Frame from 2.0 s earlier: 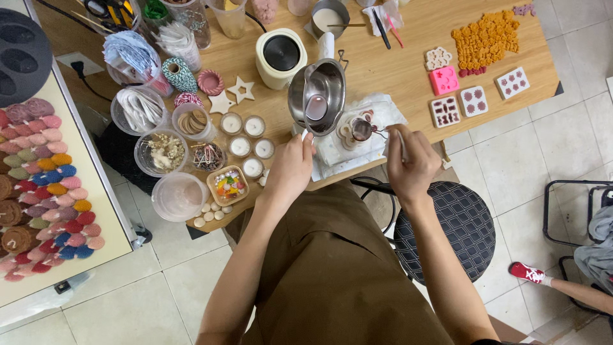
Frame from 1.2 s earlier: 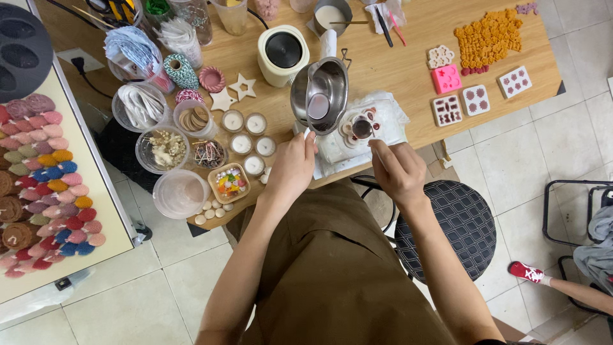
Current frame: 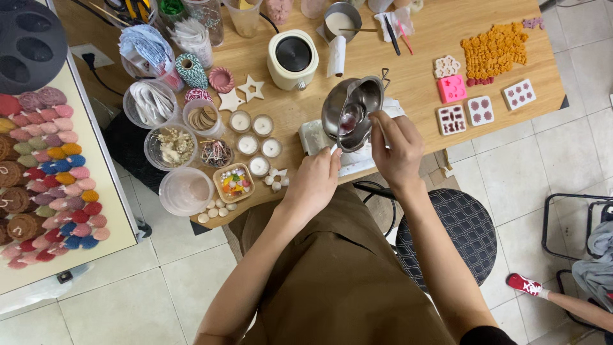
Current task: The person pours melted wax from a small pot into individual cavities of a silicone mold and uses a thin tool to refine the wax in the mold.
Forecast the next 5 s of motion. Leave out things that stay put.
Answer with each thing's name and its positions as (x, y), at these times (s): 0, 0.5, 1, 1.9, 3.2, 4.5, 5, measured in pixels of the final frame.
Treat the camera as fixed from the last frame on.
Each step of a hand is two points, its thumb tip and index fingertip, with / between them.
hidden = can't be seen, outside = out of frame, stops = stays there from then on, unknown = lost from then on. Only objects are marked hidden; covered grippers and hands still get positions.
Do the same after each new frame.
steel melting pot with wrapped handle: (351, 113) (343, 111) (333, 106) (333, 105) (328, 106) (336, 112) (327, 105)
small metal ladle: (350, 120) (359, 120) (369, 135) (371, 132) (367, 125) (353, 120) (362, 126)
crumpled white tissue: hidden (404, 131) (403, 154) (406, 154) hidden (397, 131) (398, 143)
left hand: (339, 151)/(333, 163) (330, 151)/(329, 166) (324, 143)/(322, 159) (322, 143)/(321, 160) (320, 143)/(318, 160) (325, 149)/(324, 163) (319, 142)/(318, 157)
right hand: (375, 118)/(375, 112) (403, 115)/(400, 111) (399, 140)/(397, 134) (405, 137)/(403, 132) (392, 138)/(387, 135) (392, 115)/(390, 110) (394, 126)/(392, 122)

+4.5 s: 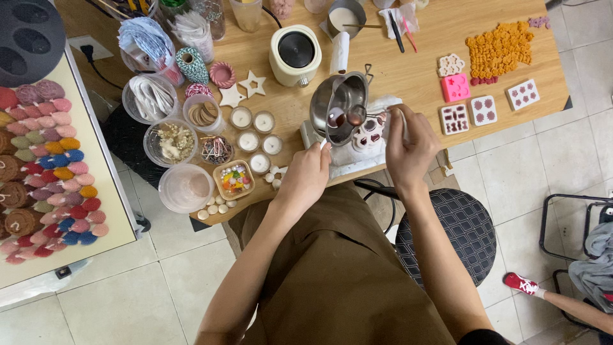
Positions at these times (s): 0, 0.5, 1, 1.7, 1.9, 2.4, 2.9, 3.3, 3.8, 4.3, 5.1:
steel melting pot with wrapped handle: (339, 107) (330, 100) (330, 99) (330, 99) (330, 99) (330, 100) (333, 103) (309, 87) (283, 48) (286, 48) (279, 48)
small metal ladle: (356, 116) (366, 122) (366, 120) (365, 121) (365, 121) (372, 115) (341, 109) (319, 96) (293, 47) (301, 42) (286, 49)
crumpled white tissue: (401, 128) (403, 141) hidden hidden hidden (411, 134) (419, 107) (440, 118) (465, 131) (503, 135) (458, 141)
left hand: (328, 145)/(327, 159) (321, 138)/(320, 153) (321, 138)/(321, 154) (322, 138)/(321, 154) (322, 138)/(321, 154) (321, 138)/(320, 155) (322, 140)/(324, 161) (292, 120)/(308, 143) (273, 77)/(289, 94) (278, 73)/(292, 92) (295, 58)/(293, 69)
right hand: (397, 111)/(395, 107) (399, 123)/(396, 119) (389, 127)/(388, 122) (381, 133)/(381, 128) (378, 135)/(379, 129) (415, 117)/(408, 114) (379, 107)/(376, 98) (336, 131)/(369, 94) (443, 134)/(467, 114) (491, 145)/(509, 139) (443, 150)/(449, 146)

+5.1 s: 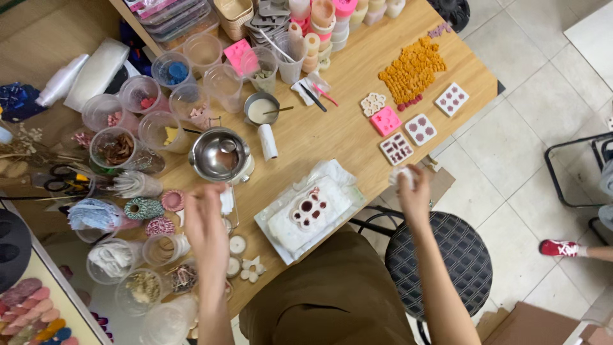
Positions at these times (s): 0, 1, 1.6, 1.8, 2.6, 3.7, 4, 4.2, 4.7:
crumpled white tissue: (401, 177) (339, 140) (341, 135) stops
thin pink tool: (325, 95) (325, 95) (325, 95) (310, 85) (327, 110) (315, 154) (312, 161) (311, 167) (308, 171)
left hand: (209, 194)/(217, 191) (436, 205)/(422, 178) (384, 183)/(349, 165) (315, 207)/(284, 199) (312, 229)/(286, 208) (309, 232)/(289, 213) stops
right hand: (402, 175)/(408, 166) (342, 146)/(339, 138) (322, 101)/(322, 94) (323, 104)/(320, 93) (340, 131)/(336, 132) (328, 169)/(325, 166) (323, 174)/(321, 171) (322, 178)/(318, 175) (318, 178)/(314, 177)

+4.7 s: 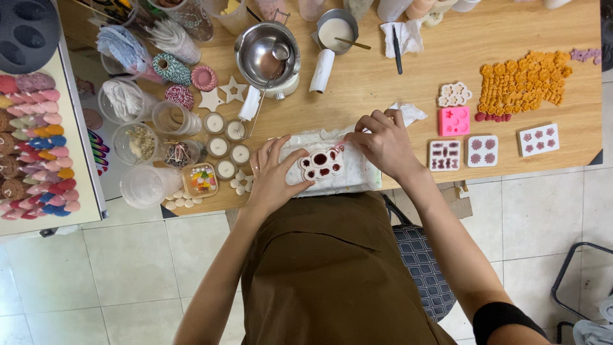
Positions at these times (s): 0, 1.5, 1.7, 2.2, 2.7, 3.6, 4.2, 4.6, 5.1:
thin pink tool: (343, 143) (348, 149) (349, 149) (353, 153) (362, 171) (286, 58) (290, 62) (316, 66) (356, 142)
right hand: (354, 142)/(350, 138) (359, 147)/(354, 143) (361, 148)/(356, 144) (362, 153)/(357, 148) (372, 169)/(366, 168) (305, 61)/(295, 54) (315, 70)/(300, 61) (337, 73)/(327, 65) (367, 146)/(362, 139)

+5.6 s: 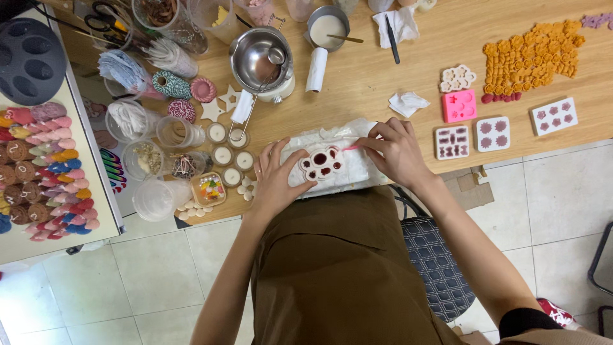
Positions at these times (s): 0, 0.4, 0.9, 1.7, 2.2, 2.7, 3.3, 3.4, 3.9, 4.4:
thin pink tool: (351, 148) (351, 147) (347, 150) (347, 149) (348, 116) (293, 50) (348, 95) (363, 114) (368, 135) (340, 145)
left hand: (314, 186)/(306, 155) (314, 186)/(306, 157) (314, 187)/(305, 157) (314, 186)/(305, 157) (315, 189)/(305, 158) (311, 181)/(301, 151) (249, 197)/(242, 186) (235, 227)/(239, 224) (248, 248)/(260, 246) (219, 239)/(221, 238)
right hand: (366, 150)/(360, 143) (364, 150)/(359, 144) (360, 152)/(356, 145) (361, 154)/(356, 146) (355, 117)/(351, 112) (297, 48)/(300, 43) (358, 96)/(355, 91) (374, 115)/(369, 109) (374, 138)/(371, 130) (348, 145)/(344, 141)

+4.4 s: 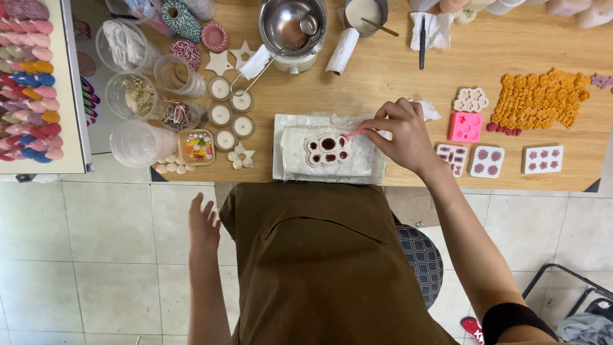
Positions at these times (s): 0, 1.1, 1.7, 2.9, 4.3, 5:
thin pink tool: (356, 132) (352, 137) (352, 142) (355, 144) (348, 128) (340, 120)
left hand: (200, 199)/(200, 198) (224, 173)/(210, 166) (225, 173)/(212, 165) (236, 167)/(227, 158) (298, 183)/(275, 139) (316, 167)/(316, 130)
right hand: (365, 135)/(363, 129) (364, 138)/(361, 134) (362, 143)/(361, 138) (364, 148)/(362, 141) (360, 129)/(357, 122) (349, 119)/(345, 113)

